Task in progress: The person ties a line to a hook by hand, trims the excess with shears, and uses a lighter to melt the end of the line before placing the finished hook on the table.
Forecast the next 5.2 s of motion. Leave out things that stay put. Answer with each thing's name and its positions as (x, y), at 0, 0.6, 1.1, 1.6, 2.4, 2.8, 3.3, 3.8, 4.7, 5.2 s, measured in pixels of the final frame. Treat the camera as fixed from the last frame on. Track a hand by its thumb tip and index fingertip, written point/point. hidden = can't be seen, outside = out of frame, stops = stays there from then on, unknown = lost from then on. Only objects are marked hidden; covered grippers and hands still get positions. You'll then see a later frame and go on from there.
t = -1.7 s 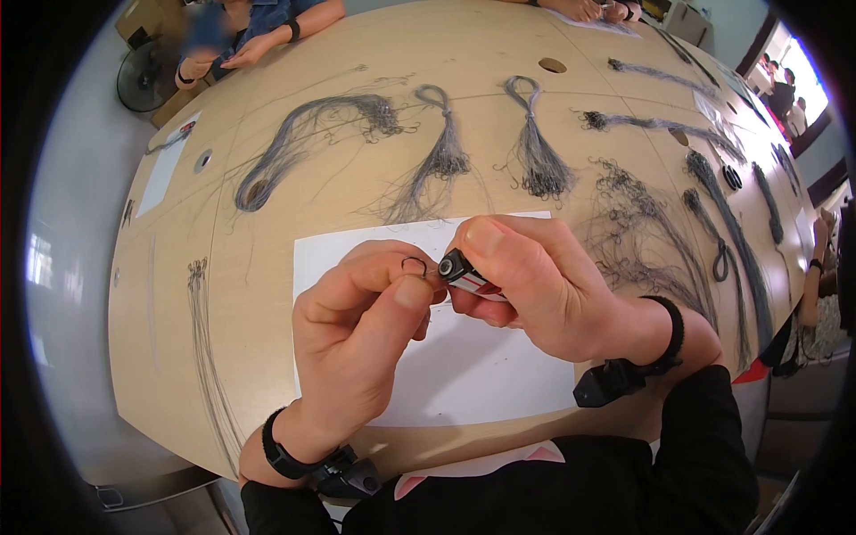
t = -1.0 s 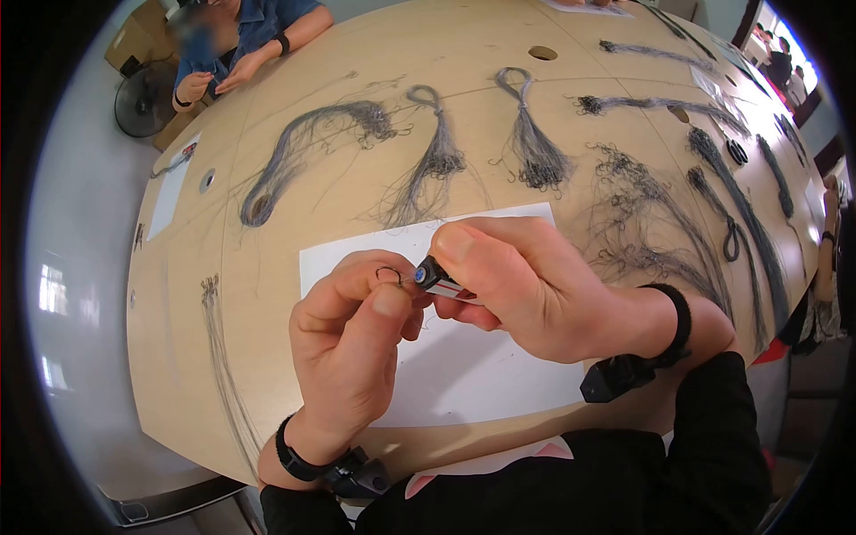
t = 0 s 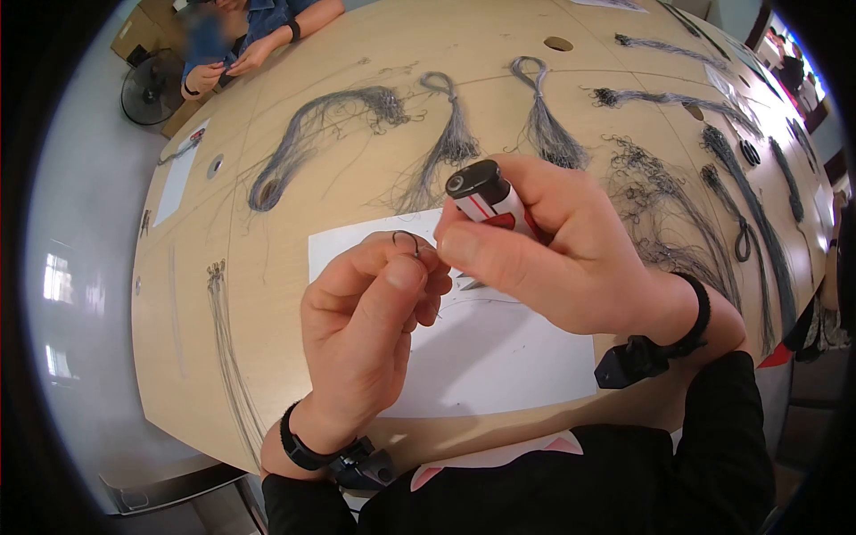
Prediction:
white and red lighter with black top: (495, 210) (503, 211) (516, 195) (511, 204) (511, 198) (500, 236) (528, 190) (517, 189) (516, 192) (510, 197)
fishing hook with gray line: (408, 242) (443, 263) (454, 259) (457, 261) (450, 253) (448, 267) (460, 241) (450, 246) stops
left hand: (400, 268)/(416, 247) (440, 269)/(457, 256) (435, 268)/(448, 249) (430, 269)/(446, 252) (422, 260)/(441, 239) (442, 271)/(451, 275) (436, 275)/(444, 251) (439, 274)/(444, 267) (451, 283)/(444, 257) (444, 276)/(441, 259)
right hand: (461, 227)/(459, 240) (457, 252)/(467, 253) (467, 231)/(477, 244) (463, 232)/(475, 240) (462, 226)/(481, 232) (459, 252)/(471, 249) (468, 213)/(489, 229) (463, 214)/(484, 235) (466, 224)/(478, 234) (461, 232)/(483, 242)

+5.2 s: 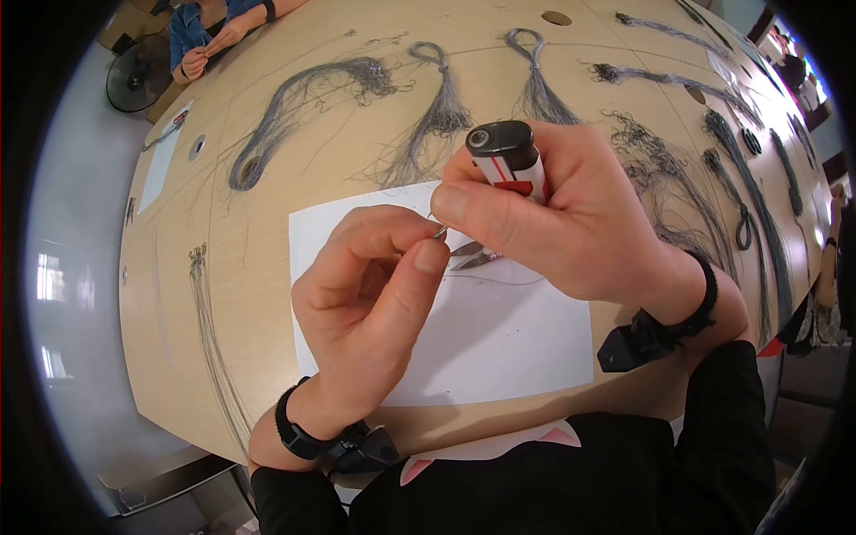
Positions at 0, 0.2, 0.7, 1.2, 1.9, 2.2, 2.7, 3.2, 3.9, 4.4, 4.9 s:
white and red lighter with black top: (511, 167) (505, 169) (497, 180) (501, 172) (505, 165) (505, 168) (505, 171) (476, 202) (493, 192) (501, 199) (501, 199)
fishing hook with gray line: (440, 230) (439, 231) (444, 240) (448, 235) (437, 230) (439, 230) (421, 212) (102, 251) (52, 306) hidden hidden
left hand: (432, 259)/(428, 239) (428, 254)/(426, 233) (430, 252)/(443, 243) (444, 267)/(437, 230) (439, 265)/(429, 232) (438, 264)/(430, 233) (419, 246)/(430, 237) (61, 257)/(78, 223) unknown
right hand: (452, 207)/(478, 219) (452, 204)/(480, 222) (450, 211)/(474, 230) (458, 204)/(489, 223) (452, 199)/(460, 208) (450, 202)/(463, 210) (443, 208)/(456, 214) (474, 223)/(473, 199) (495, 219)/(487, 196) (453, 241)/(438, 193) (304, 409)/(307, 411)

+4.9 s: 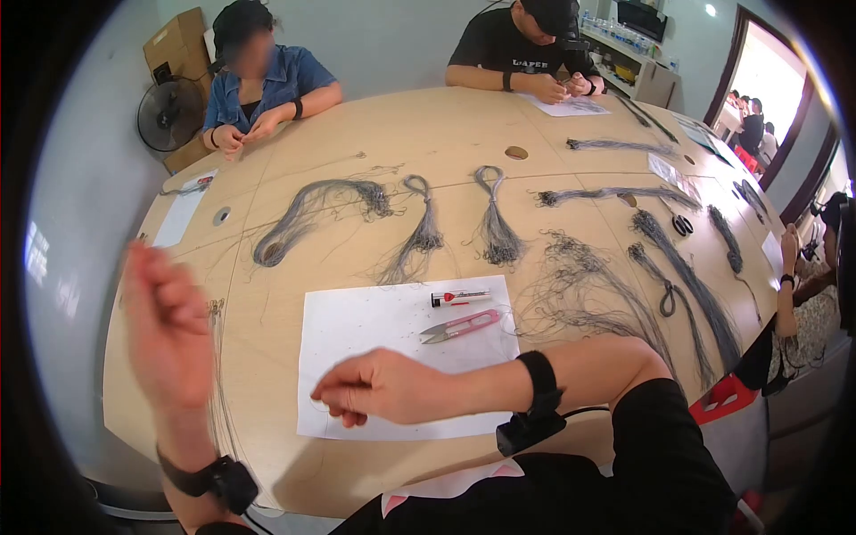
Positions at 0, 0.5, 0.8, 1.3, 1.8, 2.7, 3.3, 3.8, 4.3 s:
fishing hook with gray line: (139, 242) (77, 352) (68, 384) (206, 309) hidden hidden hidden hidden hidden
fishing hook with gray line: hidden hidden hidden hidden hidden (536, 277) (569, 210) (546, 203) (538, 278)
right hand: (328, 394)/(324, 405) (375, 476)/(368, 462) (413, 459)/(407, 441) (532, 380)/(518, 358) (610, 267)/(610, 260) (542, 280)/(545, 274) (574, 199)/(567, 197) (552, 208)/(549, 214) (553, 266)/(550, 278)

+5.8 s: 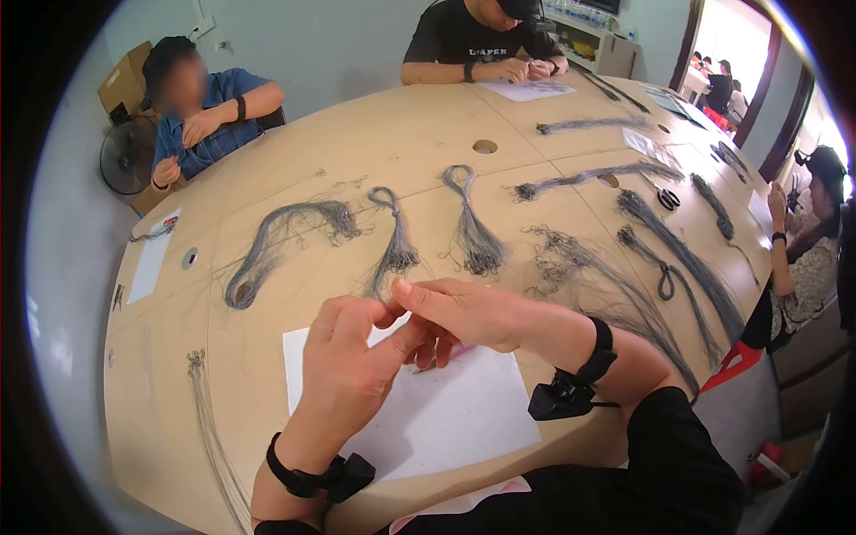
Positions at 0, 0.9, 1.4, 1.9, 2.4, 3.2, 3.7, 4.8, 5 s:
fishing hook with gray line: (399, 308) (396, 290) (398, 305) (406, 322) (402, 313) (402, 312) (412, 321) (404, 317) (405, 325)
left hand: (394, 344)/(420, 321) (374, 308)/(381, 291) (374, 305)/(380, 293) (394, 324)/(395, 319) (387, 315)/(389, 307) (402, 327)/(404, 313) (411, 339)/(423, 335) (389, 316)/(393, 298) (386, 310)/(395, 309)
right hand: (399, 277)/(397, 333) (421, 299)/(410, 293) (428, 317)/(405, 289) (421, 319)/(416, 320) (425, 305)/(418, 305) (418, 316)/(420, 313) stops

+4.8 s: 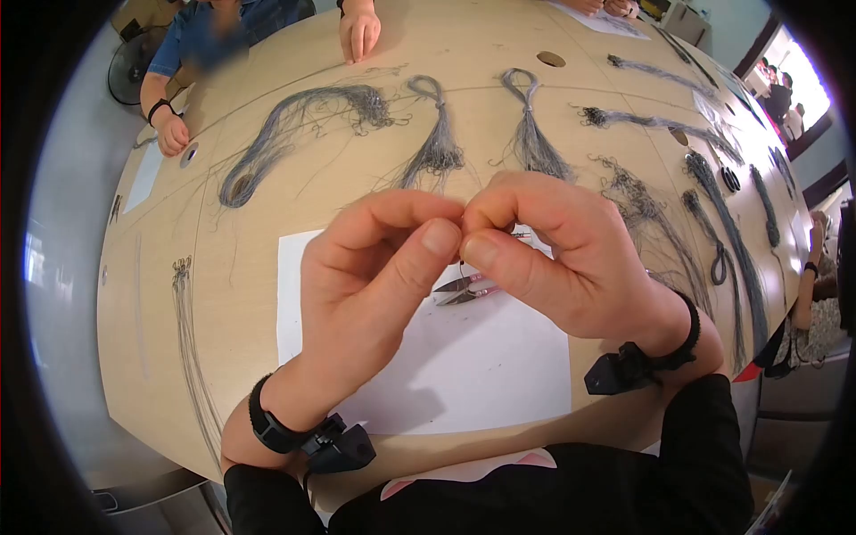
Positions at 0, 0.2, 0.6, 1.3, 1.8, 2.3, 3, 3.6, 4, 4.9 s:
fishing hook with gray line: (463, 241) (460, 253) (473, 259) (472, 257) (468, 255) (480, 253) (463, 224) (465, 240) stops
left hand: (438, 235)/(447, 205) (433, 224)/(446, 224) (450, 234)/(462, 239) (444, 227)/(457, 229) (439, 226)/(454, 233) (456, 243)/(467, 222) (450, 250)/(465, 246) (458, 264)/(467, 264) (461, 268)/(465, 264) (463, 260)/(469, 261)
right hand: (478, 250)/(483, 248) (484, 248)/(486, 244) (509, 219)/(501, 210) (488, 247)/(490, 236) (486, 236)/(482, 241) (486, 231)/(488, 231) (494, 218)/(489, 216) (490, 256)/(503, 241) (501, 242)/(511, 227) (495, 249)/(503, 236)

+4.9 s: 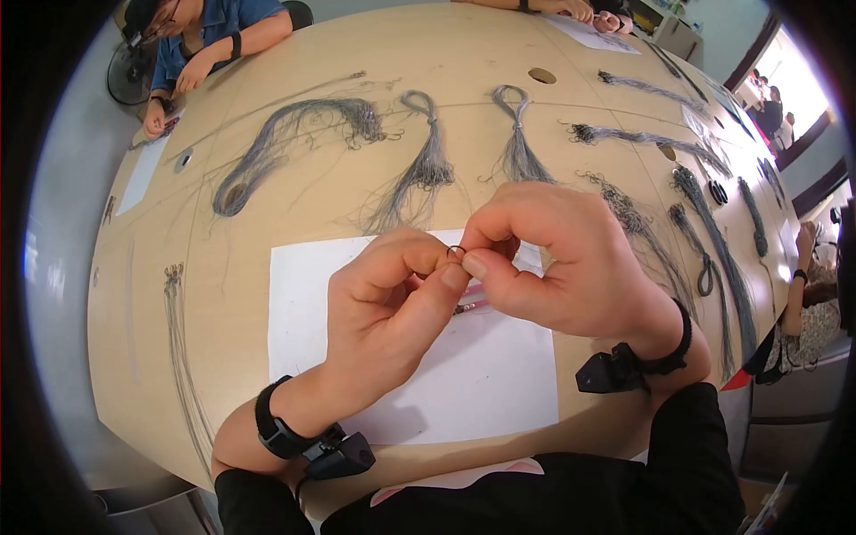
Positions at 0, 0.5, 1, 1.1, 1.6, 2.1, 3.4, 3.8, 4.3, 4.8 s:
fishing hook with gray line: (456, 254) (458, 257) (455, 259) (455, 259) (461, 274) (451, 262) (455, 265) (459, 260) (422, 252) (352, 238)
left hand: (452, 274)/(458, 275) (455, 276)/(456, 279) (450, 280)/(454, 277) (450, 279)/(454, 276) (455, 290)/(452, 290) (449, 282)/(447, 283) (453, 284)/(451, 286) (457, 282)/(454, 281) (142, 437)/(125, 391) (281, 259)/(303, 291)
right hand: (483, 264)/(490, 251) (478, 268)/(495, 253) (493, 267)/(504, 251) (489, 274)/(498, 259) (482, 279)/(487, 265) (494, 265)/(504, 253) (488, 268)/(498, 249) (486, 270)/(498, 256) (489, 210)/(491, 199) (476, 306)/(479, 284)

